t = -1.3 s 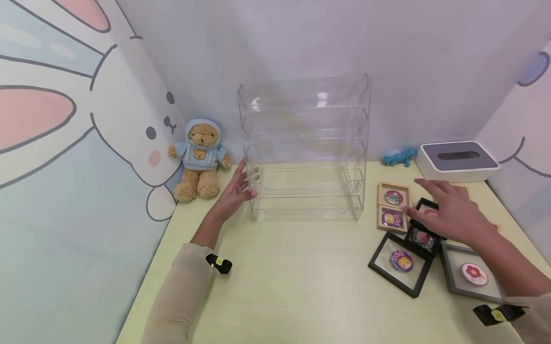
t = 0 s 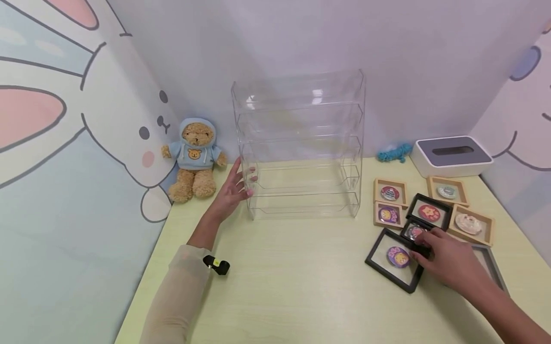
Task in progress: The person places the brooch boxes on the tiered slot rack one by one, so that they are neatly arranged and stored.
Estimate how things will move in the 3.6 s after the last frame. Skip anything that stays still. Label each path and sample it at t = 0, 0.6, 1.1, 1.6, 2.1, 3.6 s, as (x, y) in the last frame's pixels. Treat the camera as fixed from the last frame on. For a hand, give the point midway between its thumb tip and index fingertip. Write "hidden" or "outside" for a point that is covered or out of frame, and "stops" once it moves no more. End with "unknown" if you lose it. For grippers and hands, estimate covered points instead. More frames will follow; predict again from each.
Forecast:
large black brooch box with purple badge: (398, 258) (394, 261) (389, 262) (387, 254) (393, 236) (369, 95)
right hand: (419, 254) (417, 258) (411, 256) (407, 247) (413, 226) (397, 75)

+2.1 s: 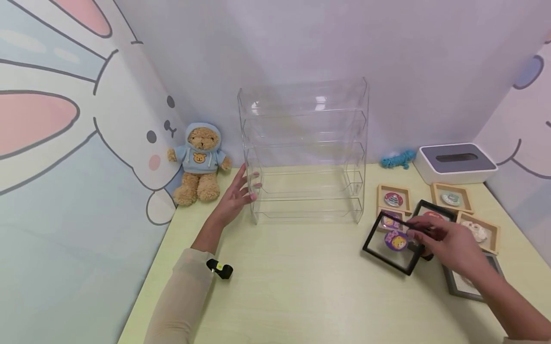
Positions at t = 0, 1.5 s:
large black brooch box with purple badge: (396, 241) (372, 101)
right hand: (416, 231) (399, 82)

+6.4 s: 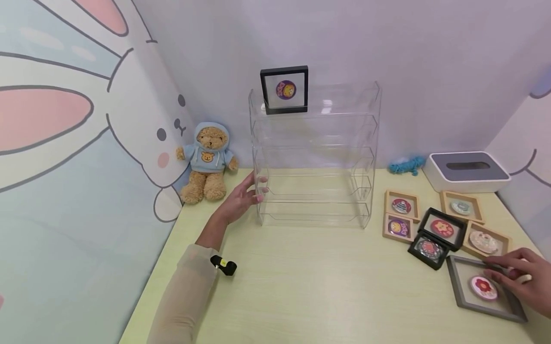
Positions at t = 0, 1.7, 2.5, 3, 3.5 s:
gray brooch box with red flower badge: (484, 288) (473, 281) (456, 192) (425, 138) hidden
right hand: (489, 270) (491, 264) (486, 173) (458, 114) unknown

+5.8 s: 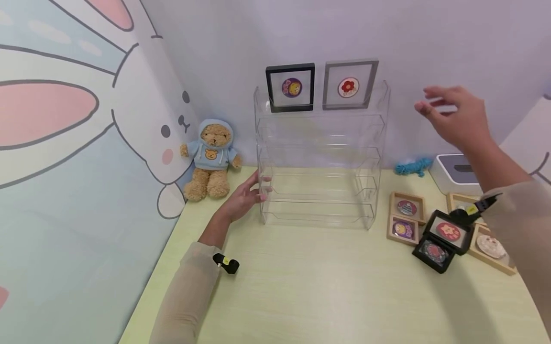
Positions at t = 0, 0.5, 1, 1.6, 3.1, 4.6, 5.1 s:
wooden brooch box with red Christmas tree badge: (407, 207) (407, 207) (407, 207) (407, 206) (410, 194) (380, 123) hidden
right hand: (426, 96) (421, 175) (421, 198) (420, 197) (424, 181) (402, 107) unknown

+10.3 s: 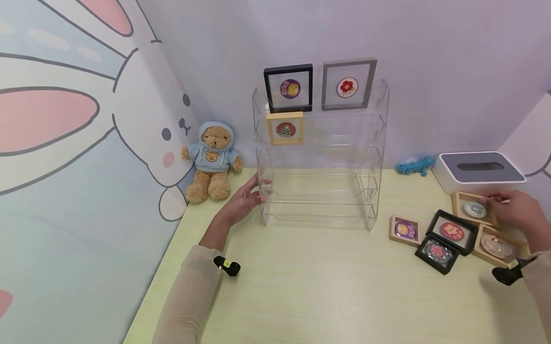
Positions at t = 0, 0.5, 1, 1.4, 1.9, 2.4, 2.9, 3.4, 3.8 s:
wooden brooch box with green badge: (474, 209) (478, 209) (483, 209) (486, 197) (463, 174) (439, 147) (385, 125) (341, 122) (335, 123)

